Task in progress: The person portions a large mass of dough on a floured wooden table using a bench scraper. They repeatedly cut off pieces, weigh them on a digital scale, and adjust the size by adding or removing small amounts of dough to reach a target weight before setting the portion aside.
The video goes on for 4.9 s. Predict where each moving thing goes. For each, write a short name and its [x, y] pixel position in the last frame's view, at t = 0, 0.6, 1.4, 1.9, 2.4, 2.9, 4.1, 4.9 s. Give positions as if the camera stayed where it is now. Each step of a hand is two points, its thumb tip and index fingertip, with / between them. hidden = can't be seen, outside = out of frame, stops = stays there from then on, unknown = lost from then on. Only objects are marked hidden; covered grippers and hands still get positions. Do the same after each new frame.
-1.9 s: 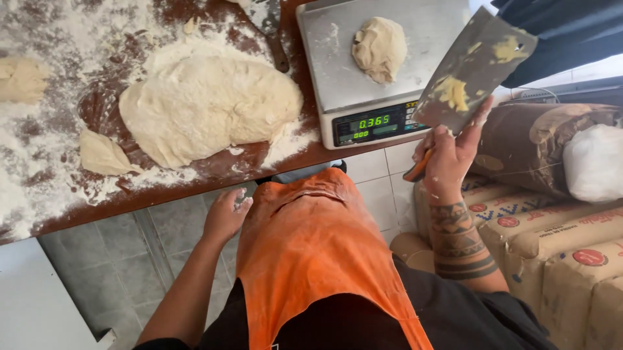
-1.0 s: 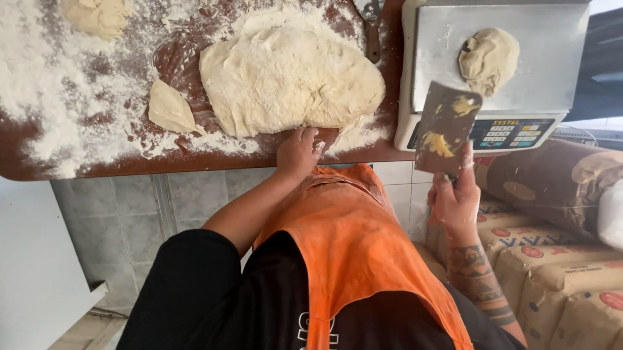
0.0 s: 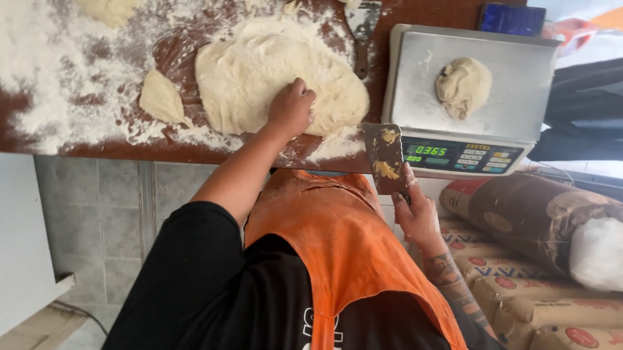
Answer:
metal cleaver-style dough scraper: [386, 160] [431, 177] [473, 202] [484, 210] [475, 202] [454, 194] [476, 203] [478, 201]
left hand: [309, 116]/[310, 103] [332, 99]/[326, 89] [487, 50]/[477, 42] [463, 87]/[451, 57] [341, 125]/[347, 103] [345, 120]/[347, 111] [451, 89]/[468, 69] [498, 70]/[516, 60]
right hand: [396, 198]/[404, 164] [431, 214]/[446, 183] [472, 239]/[488, 215] [483, 245]/[499, 221] [473, 238]/[487, 212] [458, 229]/[469, 201] [478, 237]/[490, 212] [479, 237]/[491, 210]

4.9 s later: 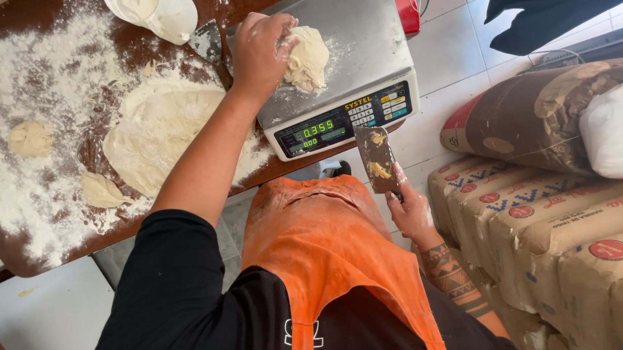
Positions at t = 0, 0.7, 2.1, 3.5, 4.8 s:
metal cleaver-style dough scraper: [377, 160] [392, 152] [329, 154] [189, 156] [247, 161]
round dough portion: [306, 58] [306, 58] [211, 81] [22, 85] [22, 85]
irregular wedge of dough: [101, 191] [101, 191] [101, 191] [101, 191] [156, 117]
left hand: [288, 38]/[292, 23] [298, 10]/[298, 19] [163, 81]/[189, 59] unknown
right hand: [391, 196]/[396, 162] [399, 190]/[415, 156] [335, 193]/[350, 156] [193, 198]/[201, 161] [262, 197]/[264, 162]

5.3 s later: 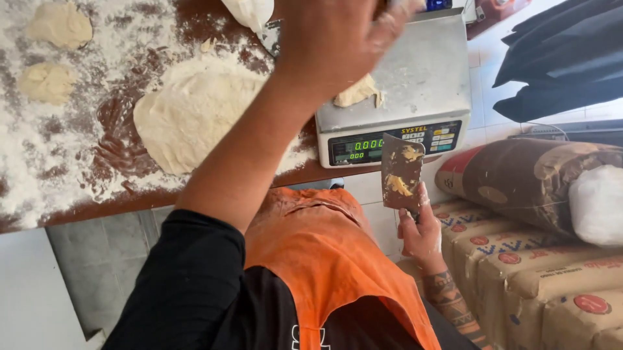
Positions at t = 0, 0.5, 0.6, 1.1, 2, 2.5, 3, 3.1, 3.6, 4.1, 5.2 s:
metal cleaver-style dough scraper: [402, 173] [421, 139] [398, 128] [179, 165] [175, 151] [303, 146] [413, 165] [426, 171] [450, 149] [403, 120] [327, 82]
small strip of dough: hidden hidden hidden hidden [156, 171] [75, 155] [354, 42] [358, 58] hidden hidden hidden
left hand: [379, 68]/[378, 20] [261, 207]/[258, 192] [240, 208]/[235, 198] [173, 172]/[154, 166] [137, 174]/[145, 166] [94, 151]/[71, 139] [373, 64]/[364, 45] [367, 72]/[360, 45] [287, 170]/[277, 159] [243, 205]/[239, 194] [244, 192]/[239, 182]
right hand: [402, 214]/[419, 183] [412, 177]/[438, 154] [393, 171]/[419, 142] [216, 184]/[206, 168] [201, 176]/[191, 154] [313, 183]/[321, 152] [403, 204]/[431, 179] [414, 208]/[443, 186] [434, 188]/[468, 167] [394, 165]/[427, 135] [356, 110]/[353, 93]

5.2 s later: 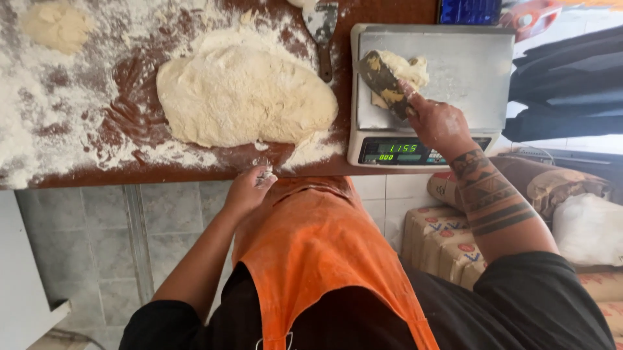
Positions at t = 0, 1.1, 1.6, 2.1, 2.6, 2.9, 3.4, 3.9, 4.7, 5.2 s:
metal cleaver-style dough scraper: [384, 83] [362, 158] [372, 164] [393, 94] [378, 93] [380, 86] [359, 99] [469, 113] [479, 124] [485, 135]
left hand: [278, 180]/[270, 169] [109, 64]/[81, 47] [254, 96]/[239, 71] [255, 149]/[250, 143] [304, 133]/[301, 126] [343, 82]/[344, 76] [338, 88]/[338, 90] [108, 18]/[122, 15] [253, 93]/[244, 66] [409, 112]/[414, 106]
right hand: [409, 116]/[406, 98] [380, 194]/[385, 163] [384, 199]/[392, 168] [407, 133]/[410, 114] [392, 120]/[396, 106] [393, 114]/[394, 91] [377, 135]/[380, 104] [466, 158]/[491, 122] [474, 169]/[497, 140] [478, 179]/[502, 151]

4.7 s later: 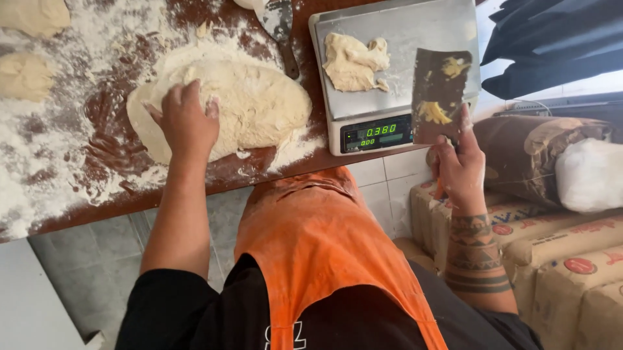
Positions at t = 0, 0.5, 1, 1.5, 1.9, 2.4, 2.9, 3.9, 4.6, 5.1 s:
metal cleaver-style dough scraper: [439, 96] [447, 106] [466, 135] [430, 115] [445, 119] [443, 110] [386, 68] [149, 98] [166, 103] [143, 120]
irregular wedge of dough: [354, 62] [354, 62] [354, 62] [354, 62] [354, 62] [354, 62] [345, 64] outside [23, 145] [23, 145]
left hand: [213, 108]/[197, 83] [375, 95]/[378, 89] [353, 85]/[357, 79] [202, 86]/[186, 77] [240, 135]/[227, 128] [297, 104]/[283, 85] [305, 54]/[302, 47] outside [60, 115]/[26, 95] [167, 130]/[140, 95]
right hand: [443, 142]/[460, 109] [449, 151]/[468, 119] [466, 176]/[490, 147] [439, 160]/[457, 122] [446, 160]/[469, 131] [443, 146]/[463, 120] [390, 101]/[398, 72] [181, 139]/[169, 94] [182, 143]/[188, 101] [163, 155]/[162, 126]

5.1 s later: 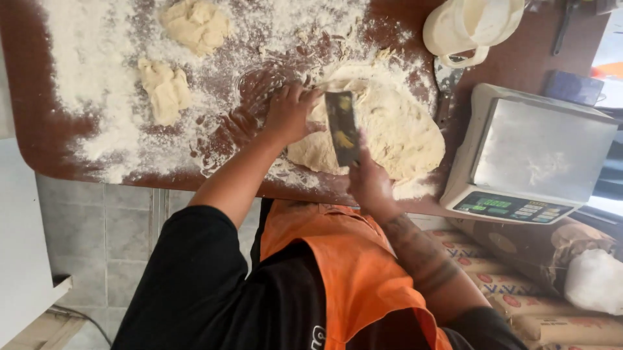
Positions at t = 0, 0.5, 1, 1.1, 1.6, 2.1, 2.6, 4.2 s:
metal cleaver-style dough scraper: [343, 127] [312, 102] [327, 149] [321, 142] [338, 140] [304, 175] [261, 143] [552, 267]
thick chunk of dough: hidden [302, 112] [268, 141] [265, 141] [262, 132] [262, 144] [259, 149] [524, 140]
flat triangular dough piece: hidden hidden [304, 148] [303, 149] [300, 139] [291, 139] stops
left hand: [322, 130]/[319, 91] [302, 134]/[297, 105] [275, 158]/[248, 134] [275, 163]/[245, 137] [294, 165]/[289, 122] [260, 168]/[241, 119] [255, 163]/[244, 131] unknown
right hand: [349, 168]/[357, 140] [318, 149]/[323, 125] [337, 189]/[336, 159] [327, 187]/[331, 157] [339, 181]/[349, 152] [311, 210]/[319, 180] [277, 184]/[273, 154] [529, 295]/[559, 288]

